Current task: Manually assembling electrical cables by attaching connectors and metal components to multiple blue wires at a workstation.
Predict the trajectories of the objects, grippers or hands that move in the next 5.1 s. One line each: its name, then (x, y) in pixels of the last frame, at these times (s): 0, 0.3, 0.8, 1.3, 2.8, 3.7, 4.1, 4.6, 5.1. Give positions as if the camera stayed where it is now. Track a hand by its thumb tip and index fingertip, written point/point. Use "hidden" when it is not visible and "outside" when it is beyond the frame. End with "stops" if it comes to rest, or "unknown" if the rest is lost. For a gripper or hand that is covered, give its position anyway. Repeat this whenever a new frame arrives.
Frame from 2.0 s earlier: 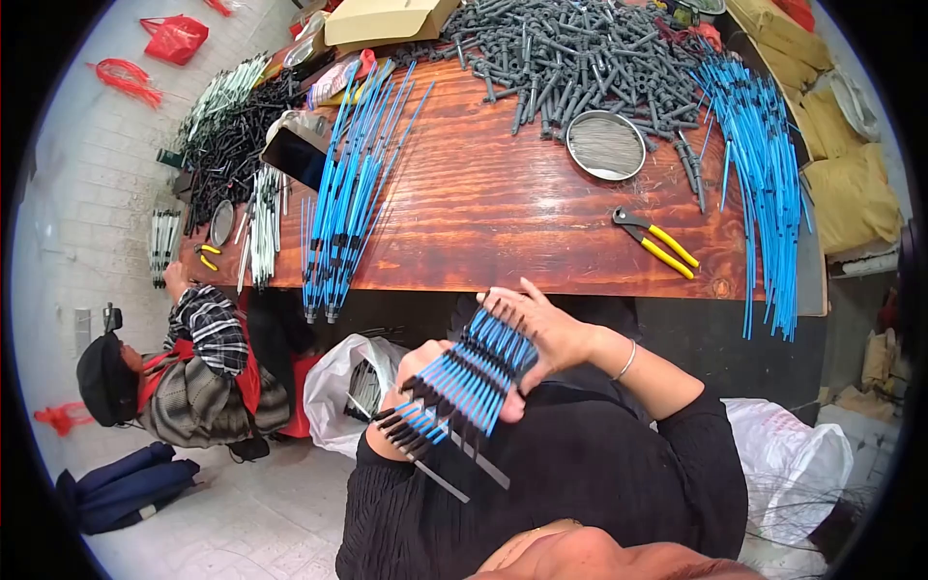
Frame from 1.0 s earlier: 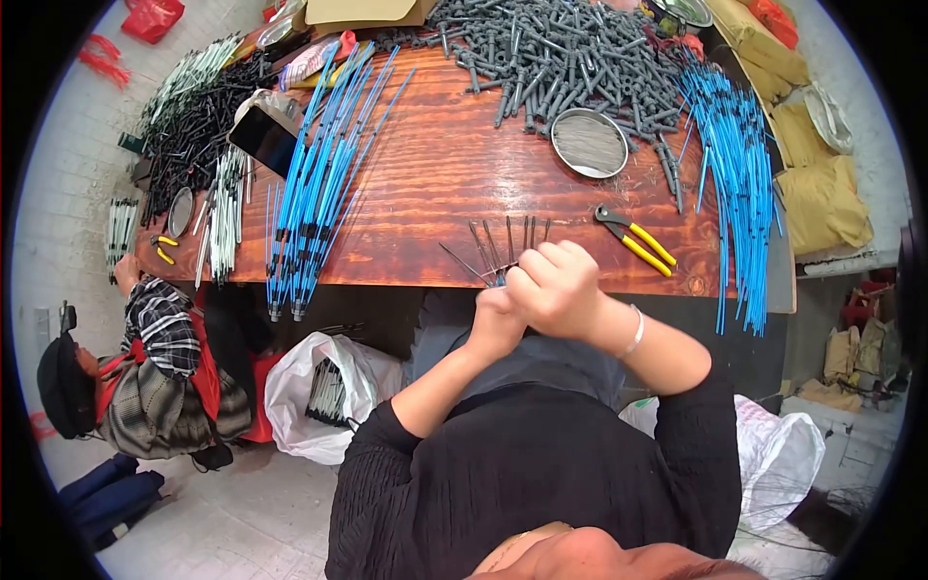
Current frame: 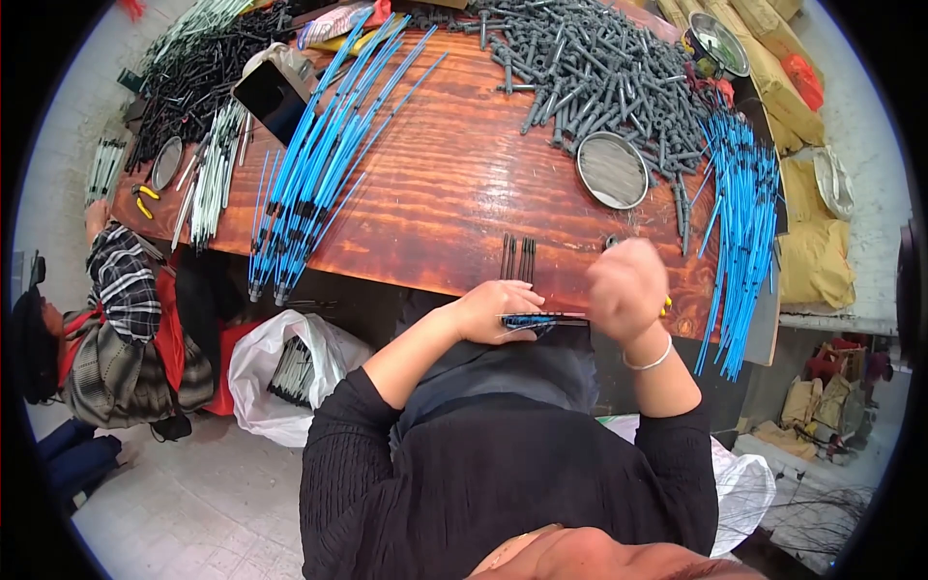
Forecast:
thin metal wire: hidden hidden hidden hidden hidden hidden (562, 246) (557, 248) (540, 248)
left hand: (529, 339)/(538, 322) (526, 339)/(542, 324) (512, 340)/(543, 322) (512, 332)/(543, 302) stops
right hand: (567, 291)/(584, 293) (531, 270)/(526, 259) (532, 291)/(525, 266) (556, 242)/(552, 232) (638, 191)/(639, 190) (626, 201)/(623, 203) (585, 254)/(583, 254) (583, 260)/(582, 261) (570, 252)/(567, 251)

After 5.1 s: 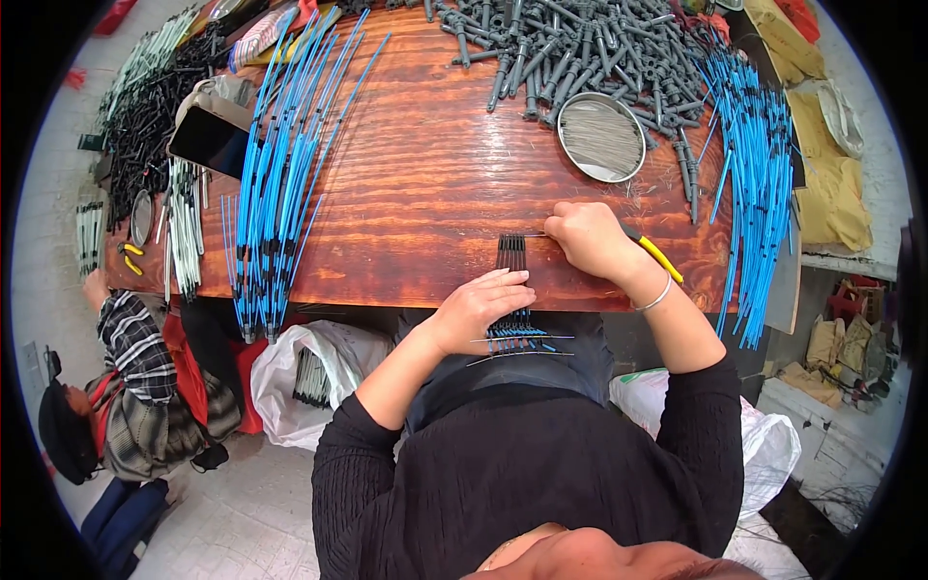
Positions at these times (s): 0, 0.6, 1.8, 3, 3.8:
bundle of blue ribs with black tips: (512, 319) (512, 321) (514, 320) (550, 307) (549, 308)
thin metal wire: (528, 235) (521, 238) (540, 328) (581, 286) (575, 290)
left hand: (514, 335)/(533, 296) (510, 335)/(535, 297) (523, 325)/(537, 296) (420, 51)/(415, 48) (448, 50)/(443, 36)
right hand: (562, 236)/(559, 234) (556, 251)/(553, 245) (495, 343)/(499, 308) (533, 315)/(527, 313) (530, 317)/(523, 310)

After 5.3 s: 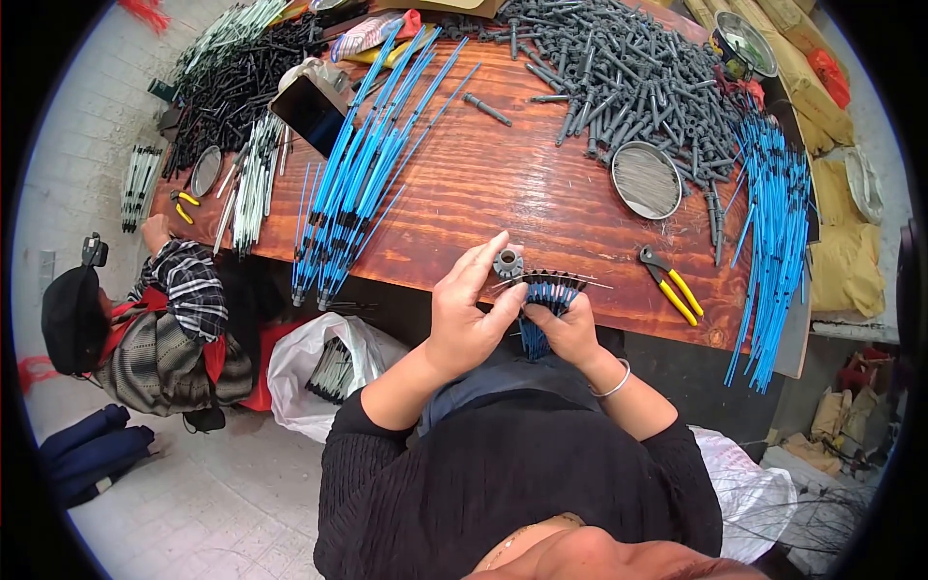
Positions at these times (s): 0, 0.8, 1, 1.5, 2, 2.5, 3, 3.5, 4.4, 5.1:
bundle of blue ribs with black tips: (548, 296) (544, 308) (540, 307) (539, 305) (544, 301) (540, 317) (536, 325) (548, 279) (530, 295) (530, 294)
thin metal wire: (568, 280) (571, 282) (566, 282) (564, 262) (562, 256) (557, 269) (551, 277) (548, 269) (542, 256) (541, 250)
gray plastic notched connector: (508, 264) (517, 286) (512, 278) (511, 284) (514, 283) (520, 304) (516, 312) (530, 245) (510, 257) (510, 255)
left hand: (515, 288)/(504, 233) (523, 308)/(518, 266) (521, 300)/(515, 261) (520, 307)/(517, 262) (525, 307)/(525, 263) (520, 330)/(533, 288) (495, 333)/(530, 307) (534, 269)/(526, 243) (522, 274)/(514, 242) (518, 268)/(511, 236)
right hand: (525, 306)/(520, 300) (524, 314)/(521, 316) (530, 303)/(531, 295) (530, 306)/(531, 293) (535, 304)/(529, 297) (546, 324)/(535, 319) (532, 336)/(516, 337) (551, 281)/(538, 272) (531, 300)/(520, 287) (531, 301)/(525, 287)

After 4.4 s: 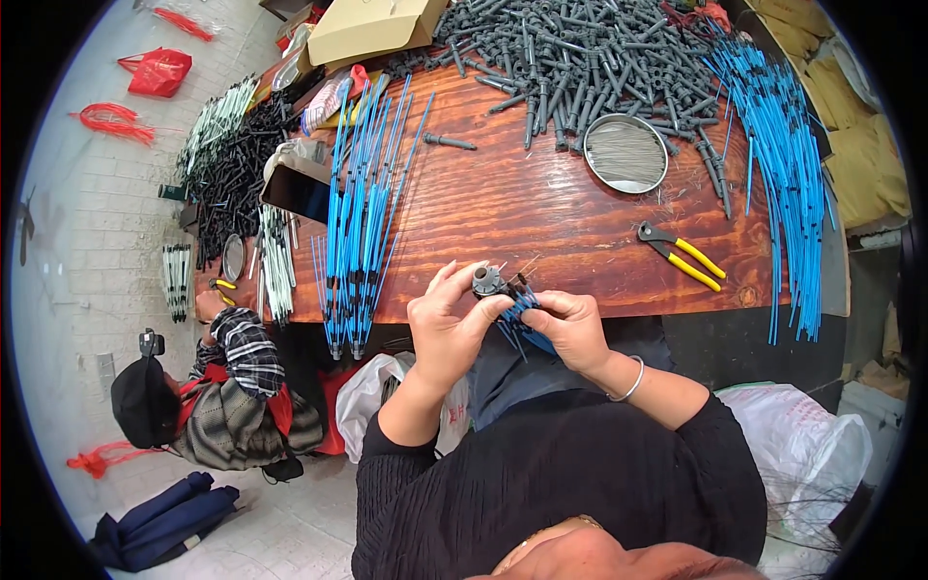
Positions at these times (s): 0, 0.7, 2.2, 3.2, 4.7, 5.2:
bundle of blue ribs with black tips: (519, 310) (518, 309) (503, 330) (504, 329) (503, 356) (502, 355)
thin metal wire: (522, 270) (520, 264) (507, 311) (511, 311) (514, 338) (517, 336)
gray plastic notched connector: (487, 281) (486, 280) (472, 308) (476, 308) (494, 348) (495, 351)
yellow-handled pliers: (680, 254) (680, 254) (680, 254) (680, 254) (605, 307) (565, 336)
left hand: (502, 295)/(488, 267) (497, 290)/(482, 262) (517, 311)/(492, 292) (514, 315)/(494, 295) (536, 351)/(519, 335) (542, 360)/(524, 313)
right hand: (524, 314)/(514, 302) (523, 315)/(519, 302) (520, 333)/(514, 326) (520, 334)/(517, 328) (621, 314)/(604, 283) (593, 340)/(555, 306)

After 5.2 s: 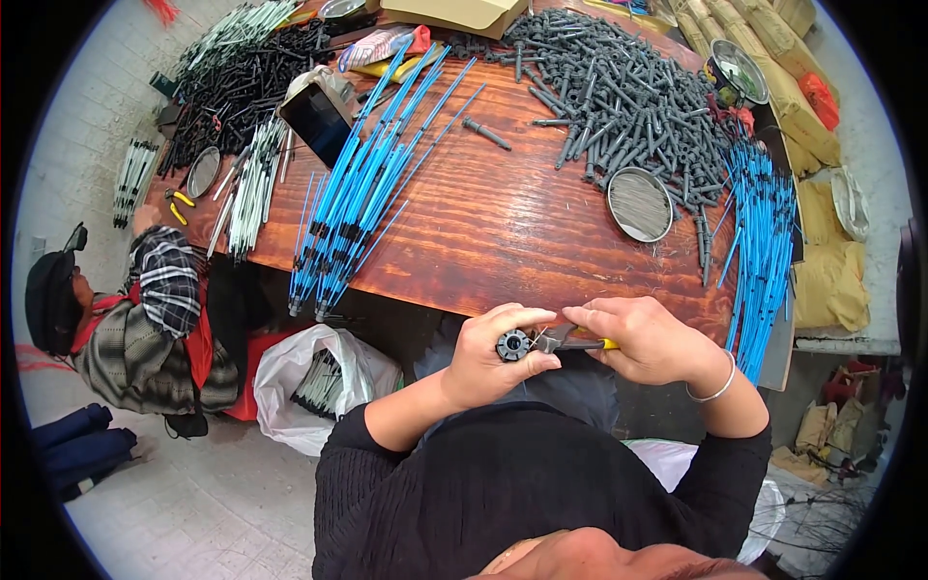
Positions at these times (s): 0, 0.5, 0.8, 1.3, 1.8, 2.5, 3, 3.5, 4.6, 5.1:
bundle of blue ribs with black tips: (518, 351) (527, 350) (532, 365) (530, 355) (528, 342) (536, 349) (540, 357) (535, 345) (539, 362) (541, 347)
gray plastic notched connector: (512, 345) (524, 344) (529, 360) (528, 349) (524, 337) (531, 344) (535, 352) (514, 336) (521, 356) (520, 352)
yellow-handled pliers: (587, 344) (595, 348) (610, 384) (606, 377) (605, 341) (609, 348) (620, 353) (596, 353) (597, 363) (597, 356)
left hand: (557, 363)/(552, 315) (559, 371)/(552, 322) (564, 401)/(566, 341) (564, 395)/(566, 340) (573, 371)/(555, 320) (575, 386)/(562, 331) (573, 406)/(567, 339) (553, 393)/(544, 298) (537, 424)/(560, 323) (566, 402)/(569, 325)
right hand: (599, 355)/(573, 316) (624, 359)/(618, 331) (620, 438)/(603, 435) (619, 425)/(607, 413) (618, 386)/(623, 346) (617, 374)/(641, 349) (635, 378)/(657, 354) (612, 379)/(611, 352) (623, 377)/(615, 355) (626, 368)/(625, 344)

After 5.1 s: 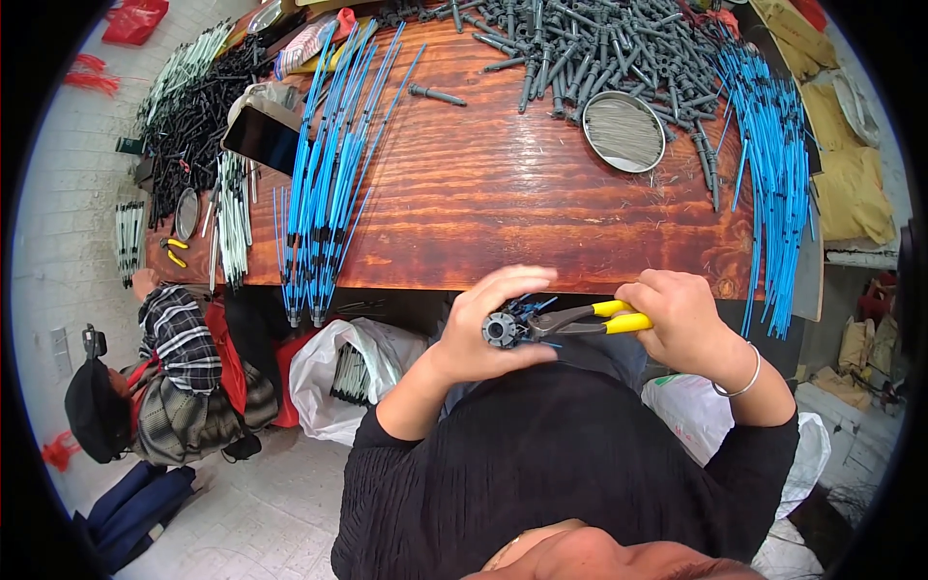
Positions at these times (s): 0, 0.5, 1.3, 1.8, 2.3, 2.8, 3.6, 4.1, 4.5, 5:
bundle of blue ribs with black tips: (522, 319) (509, 342) (508, 324) (514, 338) (519, 329) (514, 333) (515, 325) (418, 364) (575, 343) (561, 335)
gray plastic notched connector: (499, 329) (501, 339) (497, 320) (507, 334) (509, 327) (507, 330) (501, 323) (218, 375) (359, 323) (518, 403)
yellow-handled pliers: (592, 318) (594, 359) (613, 325) (614, 359) (607, 334) (603, 332) (599, 330) (698, 224) (718, 275) (718, 275)
left hand: (559, 377)/(551, 290) (545, 376)/(546, 323) (551, 353)/(543, 311) (549, 381)/(551, 321) (555, 379)/(549, 305) (558, 359)/(536, 318) (562, 339)/(534, 310) (218, 358)/(231, 358) (342, 301)/(363, 315) (483, 306)/(481, 290)
right hand: (631, 323)/(625, 298) (614, 367)/(619, 326) (623, 327)/(632, 289) (628, 367)/(624, 318) (633, 375)/(619, 330) (619, 354)/(611, 316) (608, 354)/(628, 344) (690, 240)/(708, 226) (609, 302)/(615, 253) (551, 365)/(549, 346)

